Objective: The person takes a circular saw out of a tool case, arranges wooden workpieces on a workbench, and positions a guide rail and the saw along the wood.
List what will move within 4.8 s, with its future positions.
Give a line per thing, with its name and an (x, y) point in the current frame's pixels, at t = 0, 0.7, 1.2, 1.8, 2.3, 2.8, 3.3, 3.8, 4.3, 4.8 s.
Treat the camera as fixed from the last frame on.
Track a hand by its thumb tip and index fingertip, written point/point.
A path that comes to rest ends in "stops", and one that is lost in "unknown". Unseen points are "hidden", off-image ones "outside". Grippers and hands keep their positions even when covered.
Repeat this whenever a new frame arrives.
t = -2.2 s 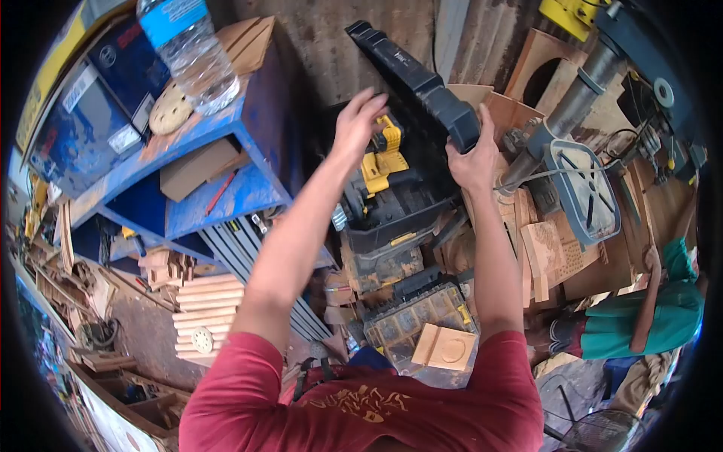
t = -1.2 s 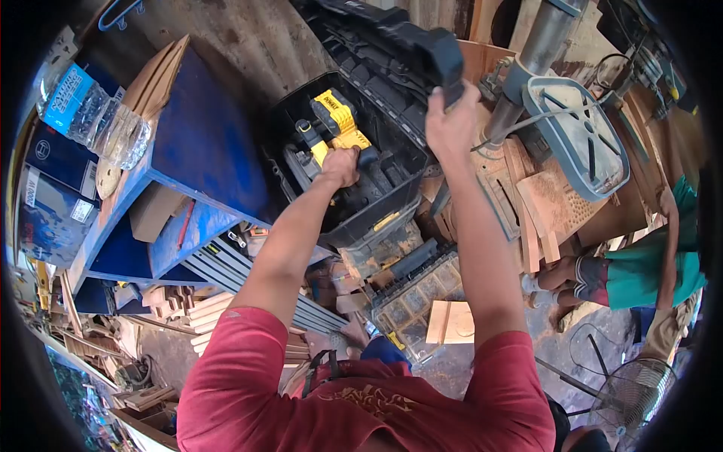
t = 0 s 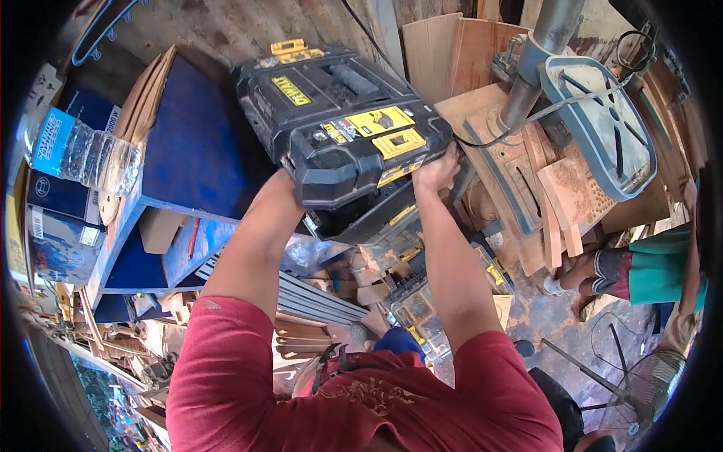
yellow and black circular saw: (322, 153) (316, 175) (305, 149) (337, 239) (268, 381) (242, 417) (243, 419) (232, 416) (200, 442) (213, 410)
black tool case with hinged lid: (345, 136) (348, 128) (342, 121) (360, 90) (355, 122) (348, 208) stops
left hand: (332, 171)/(329, 165) (314, 130)/(311, 128) (302, 114)/(299, 112) (294, 192)/(290, 172) (231, 403)/(229, 389) (233, 440)/(231, 427) (237, 428)/(241, 425) (220, 436)/(224, 433) outside (215, 433)/(206, 429)
right hand: (421, 143)/(448, 139) (426, 139)/(453, 138) (421, 139)/(448, 135) (429, 136)/(449, 130) (427, 142)/(451, 131) (385, 324)/(373, 310) (271, 362)/(250, 359) (226, 395)/(222, 393) (194, 436)/(189, 433) (215, 415)/(211, 401)

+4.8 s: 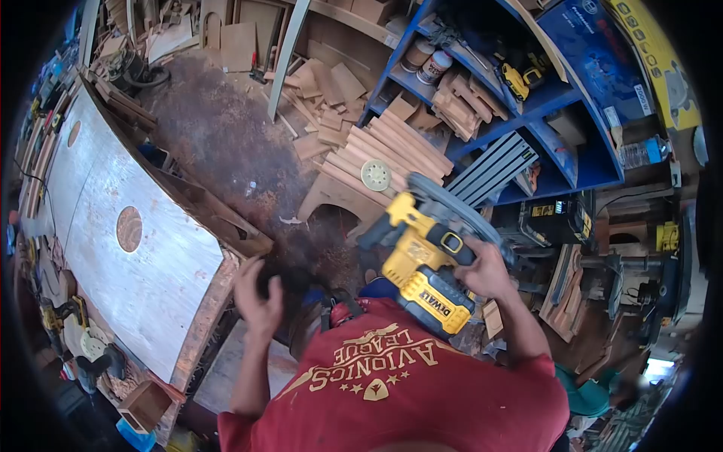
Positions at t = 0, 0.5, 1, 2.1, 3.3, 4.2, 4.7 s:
yellow and black circular saw: (429, 258) (481, 257) (477, 263) (422, 260) (472, 276) (377, 221) (118, 336)
round pale sanding disc with holes: (376, 175) (376, 174) (372, 181) (270, 322) (413, 103) stops
left hand: (273, 280)/(260, 262) (382, 189)/(360, 178) (383, 188)/(372, 186) (276, 321)/(272, 331) (377, 166)/(352, 176) (342, 317)/(297, 280) (157, 421)/(131, 393)
right hand: (463, 272)/(459, 246) (500, 271)/(498, 261) (496, 273)/(493, 265) (445, 265)/(445, 253) (487, 288)/(487, 282) (429, 246)/(416, 223) (122, 356)/(103, 334)

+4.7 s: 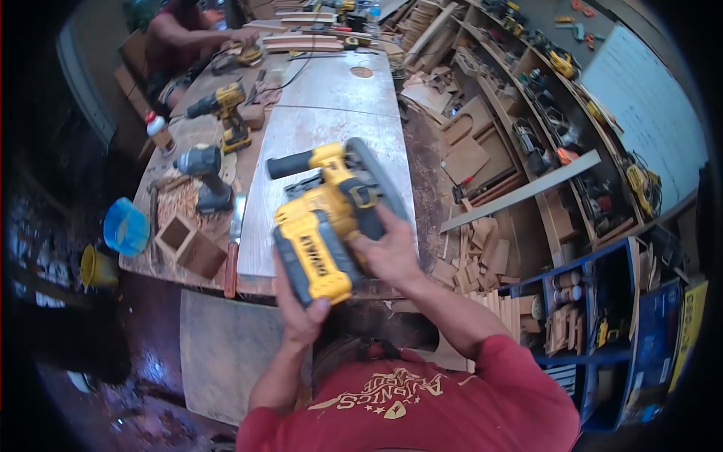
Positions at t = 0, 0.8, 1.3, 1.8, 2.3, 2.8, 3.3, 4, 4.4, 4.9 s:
yellow and black circular saw: (330, 217) (299, 199) (299, 199) (299, 199) (299, 199) (291, 196) (295, 195) (312, 185) (329, 191) (327, 194)
wooden panel with arched cutout: (442, 326) (442, 326) (448, 326) (442, 324) (562, 311) (531, 245) (438, 234) (392, 239) (378, 234) (385, 230)
left hand: (325, 299)/(279, 246) (268, 287)/(255, 271) (383, 366)/(365, 351) (427, 369)/(423, 356) (400, 255)/(373, 225) (324, 188)/(292, 172) (327, 199)/(316, 193) (333, 182)/(321, 160) (357, 202)/(348, 177) (359, 213)/(351, 186)
right hand: (357, 237)/(357, 207) (449, 307)/(457, 301) (459, 347)/(472, 340) (460, 350)/(464, 347) (557, 357)/(561, 352) (544, 278)/(540, 273) (467, 252)/(463, 249) (404, 272)/(395, 279) (330, 276)/(325, 279) (419, 204)/(423, 200)

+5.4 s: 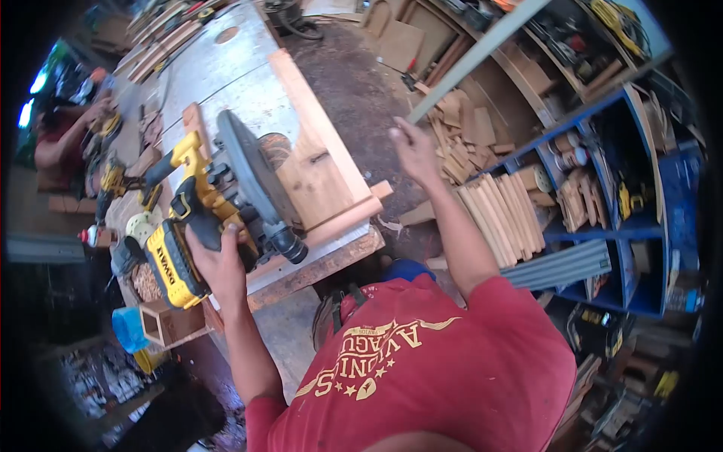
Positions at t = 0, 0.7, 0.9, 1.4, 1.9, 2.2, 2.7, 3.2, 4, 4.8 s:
yellow and black circular saw: (217, 203) (214, 205) (214, 205) (214, 205) (214, 205) (214, 205) (214, 205) (214, 205) (214, 207) (200, 216)
long silver guide rail with black stripes: (550, 267) (561, 274) (554, 268) (552, 275) (561, 285) (576, 234) (403, 176) (390, 195) (332, 194) (335, 203)
left hand: (228, 224)/(205, 210) (335, 305)/(270, 319) (411, 322)/(382, 330) (481, 303)/(482, 291) (489, 305)/(481, 287) (497, 301)/(487, 264) (396, 208)/(398, 203) (263, 265)/(199, 263) (242, 240)/(226, 228) (280, 290)/(238, 284)
right hand: (392, 131)/(396, 120) (567, 283)/(574, 288) (593, 269)/(605, 272) (587, 274)/(588, 273) (564, 299)/(563, 297) (596, 269)/(595, 266) (460, 217)/(463, 187) (453, 226)/(453, 216) (368, 208)/(382, 178) (374, 223)/(382, 200)

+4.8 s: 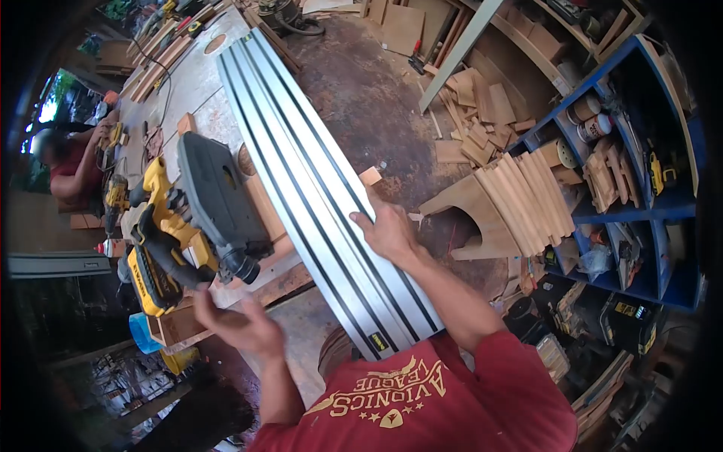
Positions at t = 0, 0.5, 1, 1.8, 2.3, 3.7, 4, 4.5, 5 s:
long silver guide rail with black stripes: (316, 198) (321, 192) (321, 189) (320, 190) (320, 185) (407, 162) (346, 196) (333, 211) (323, 201)
left hand: (241, 294)/(198, 289) (279, 157)/(249, 157) (275, 152)/(245, 153) (278, 124)/(238, 136) (266, 119)/(236, 130) (328, 99)/(325, 102) (274, 136)/(267, 140) (279, 152)/(245, 158) (277, 130)/(234, 148)
right hand: (359, 216)/(369, 190) (361, 215)/(370, 188) (359, 218)/(370, 191) (356, 213)/(367, 184) (357, 209)/(369, 180) (471, 239)/(486, 205) (397, 216)/(402, 192) (364, 229)/(377, 196) (355, 214)/(375, 181)

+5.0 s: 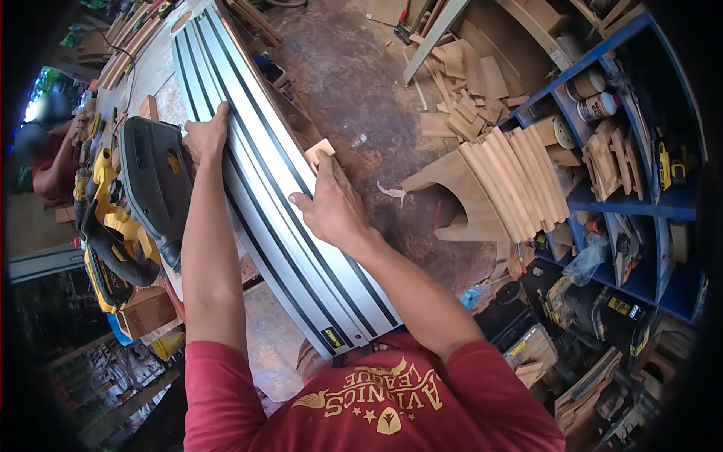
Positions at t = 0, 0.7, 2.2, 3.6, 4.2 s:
right hand: (300, 197)/(325, 156) (316, 203)/(321, 178) (317, 200)/(322, 178) (320, 199)/(321, 179) (322, 201)/(322, 185)

